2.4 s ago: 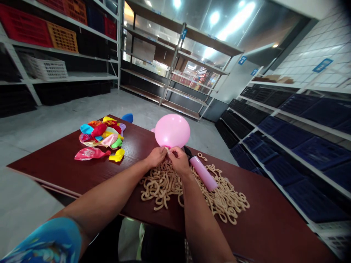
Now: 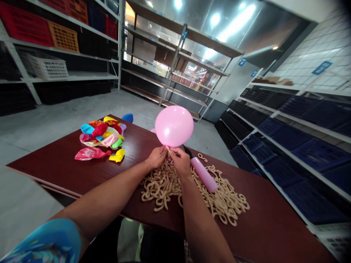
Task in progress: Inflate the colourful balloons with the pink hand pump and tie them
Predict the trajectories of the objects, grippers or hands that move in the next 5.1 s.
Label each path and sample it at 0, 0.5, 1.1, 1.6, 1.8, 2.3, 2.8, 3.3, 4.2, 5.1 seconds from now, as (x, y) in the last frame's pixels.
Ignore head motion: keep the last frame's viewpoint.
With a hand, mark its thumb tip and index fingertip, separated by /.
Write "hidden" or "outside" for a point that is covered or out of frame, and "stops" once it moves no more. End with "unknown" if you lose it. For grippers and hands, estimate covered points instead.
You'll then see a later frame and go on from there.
pink inflated balloon: (174, 126) (173, 127) (171, 128) (167, 134) (165, 134) (174, 130) (183, 127) (179, 139) hidden hidden
yellow balloon: (117, 156) (117, 156) (117, 156) (117, 156) (117, 156) (117, 156) (117, 156) (121, 156) (170, 150) (152, 138)
pink hand pump: (202, 172) (202, 172) (202, 172) (202, 172) (202, 172) (202, 172) (202, 172) (202, 172) (202, 172) (189, 153)
beige cord piece: (168, 150) (170, 153) (173, 154) (177, 155) (176, 155) hidden hidden hidden hidden hidden
left hand: (169, 147)/(171, 153) (172, 148)/(170, 156) (174, 150)/(170, 156) (176, 159)/(171, 162) (176, 159)/(172, 164) (168, 144)/(166, 152) (172, 136)/(171, 138) (125, 150)/(126, 150) (168, 151)/(168, 148) (159, 141)/(160, 141)
right hand: (170, 150)/(170, 149) (172, 149)/(171, 153) (177, 148)/(176, 150) (183, 149)/(181, 151) (182, 149)/(181, 151) (178, 151)/(176, 149) (176, 151)/(176, 147) (175, 151)/(175, 147) (175, 148)/(173, 151) (184, 147)/(186, 144)

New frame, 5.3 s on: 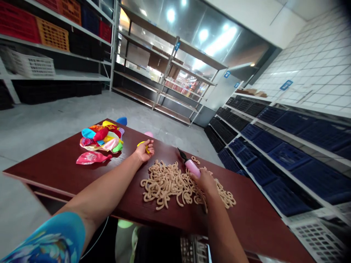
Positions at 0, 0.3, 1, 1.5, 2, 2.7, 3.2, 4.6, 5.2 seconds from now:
yellow balloon: (145, 146) (145, 147) (143, 145) (139, 142) (134, 143) (143, 138) (153, 127) (159, 68) (167, 109)
pink hand pump: (192, 167) (184, 166) (171, 171) (170, 168) (163, 160) (164, 159) (170, 154) (180, 153) (175, 154)
left hand: (151, 140)/(152, 141) (149, 140)/(149, 138) (146, 139)/(145, 136) (148, 138)/(148, 137) (144, 137)/(144, 137) (150, 134)/(152, 135) (160, 120)/(160, 129) (171, 84)/(166, 94) (177, 118)/(174, 128)
right hand: (192, 172)/(199, 169) (187, 176)/(191, 165) (178, 182)/(179, 168) (176, 179)/(178, 165) (169, 169)/(171, 157) (169, 169)/(173, 159) (170, 166)/(177, 159) (175, 162)/(180, 157) (174, 164)/(179, 158)

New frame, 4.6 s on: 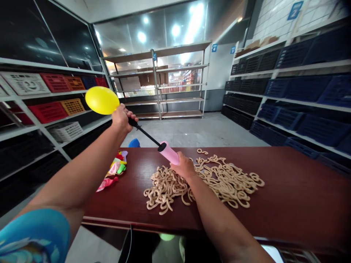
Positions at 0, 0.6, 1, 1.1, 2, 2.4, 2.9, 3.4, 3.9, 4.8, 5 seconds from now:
yellow balloon: (102, 100) (133, 123) (96, 96) (104, 105) (107, 109) (120, 118) (107, 111) (105, 109) (119, 120) (119, 118) (121, 121)
left hand: (126, 103)/(125, 113) (150, 125)/(150, 134) (124, 103)/(124, 113) (129, 108)/(129, 118) (132, 113)/(132, 122) (143, 122)/(143, 131) (134, 116)/(134, 125) (133, 115)/(133, 123) (144, 125)/(144, 133) (145, 125)/(145, 132) (148, 127)/(147, 134)

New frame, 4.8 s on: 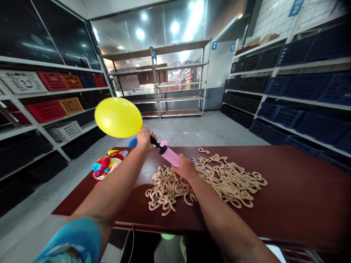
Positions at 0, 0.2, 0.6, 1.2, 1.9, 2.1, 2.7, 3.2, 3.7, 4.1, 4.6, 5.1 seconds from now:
yellow balloon: (118, 118) (121, 120) (84, 92) (109, 110) (120, 123) (109, 112) (115, 116) (84, 93) (117, 121) (79, 97) (115, 122) (77, 95)
left hand: (146, 124)/(146, 132) (148, 127)/(148, 134) (124, 106)/(123, 114) (142, 121)/(141, 129) (149, 129)/(148, 137) (141, 123)/(140, 130) (145, 125)/(145, 133) (128, 109)/(127, 117) (148, 130)/(148, 138) (127, 114)/(126, 120) (148, 130)/(148, 138) (124, 111)/(124, 119)

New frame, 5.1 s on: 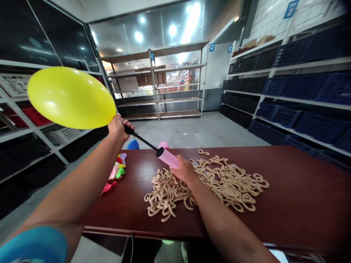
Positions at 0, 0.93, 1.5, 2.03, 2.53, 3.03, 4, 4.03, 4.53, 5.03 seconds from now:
yellow balloon: (72, 98) (75, 102) (107, 144) (120, 151) (140, 136) (173, 138) (187, 135) (186, 136) (148, 132) (153, 132)
pink hand pump: (167, 157) (165, 158) (163, 162) (184, 173) (199, 172) (187, 168) stops
beige cord piece: hidden hidden hidden hidden hidden hidden hidden hidden (166, 176) (181, 154)
left hand: (122, 114)/(121, 121) (124, 117)/(123, 125) (142, 145)/(142, 153) (148, 151)/(150, 159) (159, 158)/(156, 163) (174, 168)/(177, 163) (166, 159)/(164, 166) (165, 158)/(163, 165) (151, 151)/(153, 155) (154, 151)/(157, 155)
right hand: (173, 167)/(176, 160) (174, 167)/(176, 160) (171, 171)/(174, 157) (166, 171)/(165, 165) (178, 163)/(179, 159) (167, 168)/(169, 156) (165, 166)/(164, 163) (165, 166)/(164, 164) (166, 175)/(167, 176) (187, 149)/(186, 150)

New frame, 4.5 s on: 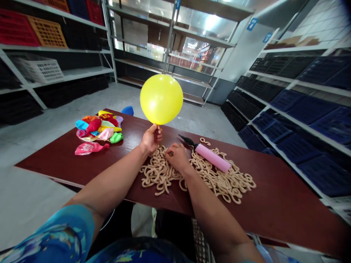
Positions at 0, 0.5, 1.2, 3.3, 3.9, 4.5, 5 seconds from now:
yellow balloon: (161, 99) (167, 101) (180, 120) (198, 118) (189, 115) (180, 114) (177, 114)
beige cord piece: (166, 153) (192, 137) (176, 142) (169, 136) (168, 136) (168, 138) (171, 138)
left hand: (157, 124)/(158, 129) (162, 125)/(163, 130) (177, 141)/(175, 149) (171, 137)/(166, 139) (166, 131)/(162, 136) (168, 134)/(167, 139) (171, 137)/(170, 142)
right hand: (166, 153)/(167, 154) (203, 134)/(200, 134) (174, 144)/(175, 144) (170, 136)/(164, 135) (171, 139)/(172, 143) (170, 141)/(169, 141) (172, 139)/(173, 139)

